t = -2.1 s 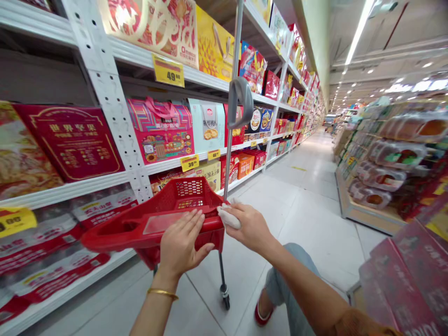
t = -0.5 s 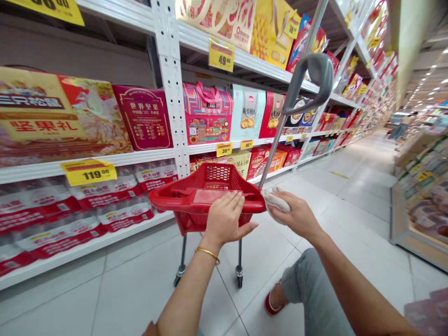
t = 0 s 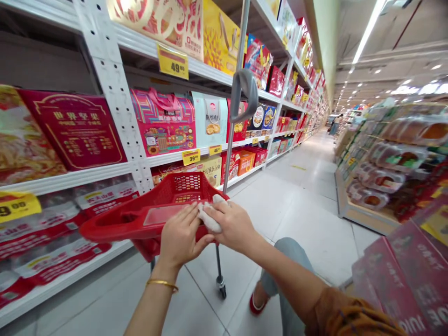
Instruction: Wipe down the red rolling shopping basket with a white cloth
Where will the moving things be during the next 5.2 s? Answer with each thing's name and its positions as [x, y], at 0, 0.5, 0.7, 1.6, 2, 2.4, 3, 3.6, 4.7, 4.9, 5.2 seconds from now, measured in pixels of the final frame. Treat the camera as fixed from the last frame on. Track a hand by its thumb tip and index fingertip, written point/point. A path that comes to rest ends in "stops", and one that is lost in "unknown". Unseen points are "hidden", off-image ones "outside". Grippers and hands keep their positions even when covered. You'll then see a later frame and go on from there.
red rolling shopping basket: [175, 206] [174, 205] [175, 205] [180, 204] [178, 205] [176, 205] [184, 204] [193, 200] [197, 197] [196, 200] [192, 207]
white cloth: [210, 217] [226, 211] [231, 207] [212, 217] [228, 209] [217, 213] [226, 211] [235, 206] [224, 217] [222, 222] [221, 227]
left hand: [213, 237]/[206, 211] [210, 233]/[206, 208] [210, 233]/[206, 208] [208, 231]/[205, 210] [212, 230]/[206, 210] [213, 230]/[206, 210] [210, 228]/[205, 211] [211, 223]/[203, 209] [226, 229]/[213, 213] [221, 238]/[210, 219] [211, 249]/[203, 230]
right hand: [205, 230]/[202, 209] [223, 218]/[217, 204] [228, 214]/[221, 202] [207, 228]/[204, 209] [224, 215]/[217, 204] [214, 219]/[208, 205] [223, 217]/[215, 205] [230, 209]/[227, 200] [220, 218]/[216, 207] [218, 225]/[213, 211] [217, 230]/[213, 216]

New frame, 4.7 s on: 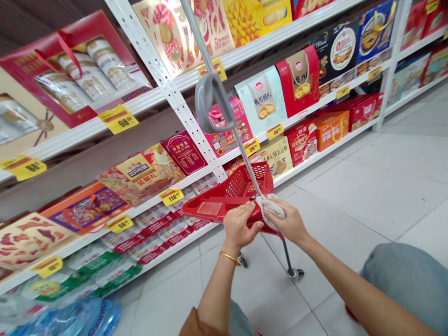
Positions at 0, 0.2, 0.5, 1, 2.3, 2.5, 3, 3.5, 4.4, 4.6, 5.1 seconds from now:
red rolling shopping basket: [238, 194] [237, 196] [234, 203] [225, 205] [234, 208] [233, 211] [243, 211] [249, 212] [242, 211] [240, 211] [238, 209]
white cloth: [270, 210] [266, 216] [263, 221] [233, 182] [249, 203] [246, 208] [238, 220] [200, 198] [225, 208] [231, 216] [237, 225]
left hand: [263, 224]/[258, 206] [258, 231]/[254, 212] [247, 239]/[248, 220] [261, 228]/[238, 203] [260, 250]/[232, 204] [255, 258]/[229, 209] [238, 258]/[218, 211] [233, 242]/[215, 206] [237, 245]/[221, 204] [234, 247]/[219, 204] [232, 243]/[218, 204]
right hand: [265, 211]/[262, 200] [262, 218]/[258, 205] [259, 223]/[254, 210] [227, 185]/[226, 163] [243, 209]/[236, 196] [240, 214]/[235, 201] [232, 225]/[229, 207] [201, 206]/[182, 192] [225, 215]/[217, 198] [229, 224]/[221, 207] [235, 231]/[226, 219]

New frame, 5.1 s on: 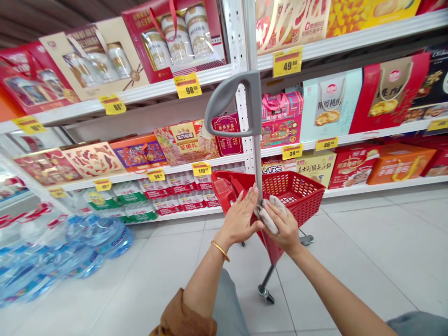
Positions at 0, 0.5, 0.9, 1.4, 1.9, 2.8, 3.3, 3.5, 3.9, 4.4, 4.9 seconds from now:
white cloth: [270, 216] [255, 163] [261, 190] [265, 205] [266, 215] [255, 187] [256, 201] stops
left hand: [265, 229]/[258, 189] [260, 226]/[255, 187] [255, 223]/[252, 185] [262, 231]/[257, 188] [265, 230]/[258, 189] [260, 226]/[249, 186] [253, 224]/[241, 184] [253, 222]/[241, 183] unknown
right hand: [264, 220]/[263, 206] [249, 175]/[247, 153] [256, 196]/[258, 179] [258, 212]/[261, 196] [258, 222]/[259, 205] [250, 193]/[247, 176] [254, 208]/[249, 195] [251, 212]/[258, 191] [254, 209]/[255, 191] [253, 207]/[264, 185] [256, 205]/[260, 188]

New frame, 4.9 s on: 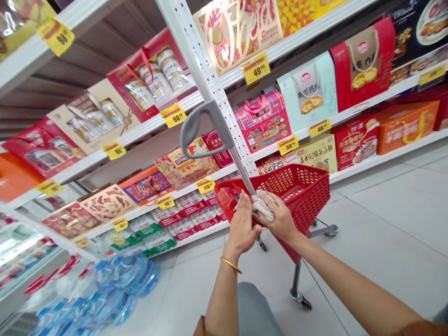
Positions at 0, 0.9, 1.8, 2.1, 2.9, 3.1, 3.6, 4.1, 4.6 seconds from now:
red rolling shopping basket: [286, 200] [279, 201] [280, 202] [280, 209] [275, 201] stops
white cloth: [262, 206] [258, 200] [265, 210] [256, 181] [251, 197] [256, 209] [261, 216] [272, 206] [266, 213]
left hand: [262, 229]/[247, 195] [264, 231]/[249, 194] [264, 226]/[251, 192] [263, 226]/[246, 192] [252, 220]/[238, 190] [253, 217]/[238, 190] [263, 220]/[248, 196] [265, 224]/[248, 197] [258, 235]/[240, 202]
right hand: [260, 211]/[259, 192] [255, 206]/[249, 191] [266, 215]/[257, 202] [252, 190]/[251, 168] [249, 202]/[245, 185] [254, 215]/[251, 198] [260, 222]/[254, 206] [271, 213]/[264, 201] [265, 220]/[260, 210]

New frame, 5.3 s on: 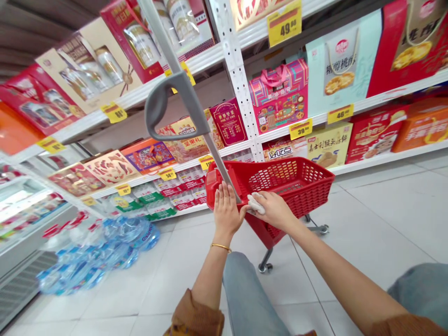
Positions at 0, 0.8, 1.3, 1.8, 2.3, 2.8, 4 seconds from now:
red rolling shopping basket: [273, 190] [266, 191] [267, 191] [266, 190] [266, 188] [261, 190] [287, 187]
white cloth: [255, 203] [248, 202] [248, 207] [263, 203] [266, 201] [254, 203] [289, 198]
left hand: [247, 204]/[228, 186] [232, 199]/[226, 187] [238, 209]/[241, 194] [246, 212]/[243, 196] [258, 216]/[246, 195] [261, 216]/[247, 194] [292, 215]/[275, 191]
right hand: [255, 210]/[252, 196] [249, 207]/[242, 195] [245, 213]/[241, 200] [263, 208]/[257, 196] [264, 205]/[259, 196] [253, 209]/[248, 197] [287, 202]/[284, 196]

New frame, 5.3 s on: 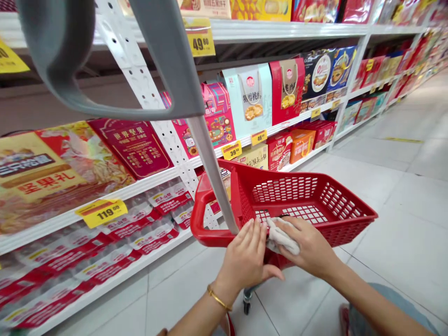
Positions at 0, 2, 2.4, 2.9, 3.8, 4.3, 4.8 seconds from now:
red rolling shopping basket: [283, 210] [301, 205] [295, 212] [295, 218] [282, 212] stops
white cloth: [281, 236] [303, 237] [299, 233] [295, 234] [293, 227] [295, 226] [280, 229]
left hand: [288, 287]/[265, 226] [278, 237]/[290, 221] [302, 267]/[289, 221] [299, 260]/[282, 221] [288, 251]/[277, 219] [289, 253]/[273, 219] [290, 258]/[272, 222]
right hand: [279, 242]/[271, 224] [302, 249]/[292, 223] [296, 243]/[291, 220] [291, 241]/[288, 220] [290, 235]/[286, 218] [292, 233]/[286, 217] [274, 236]/[269, 214]

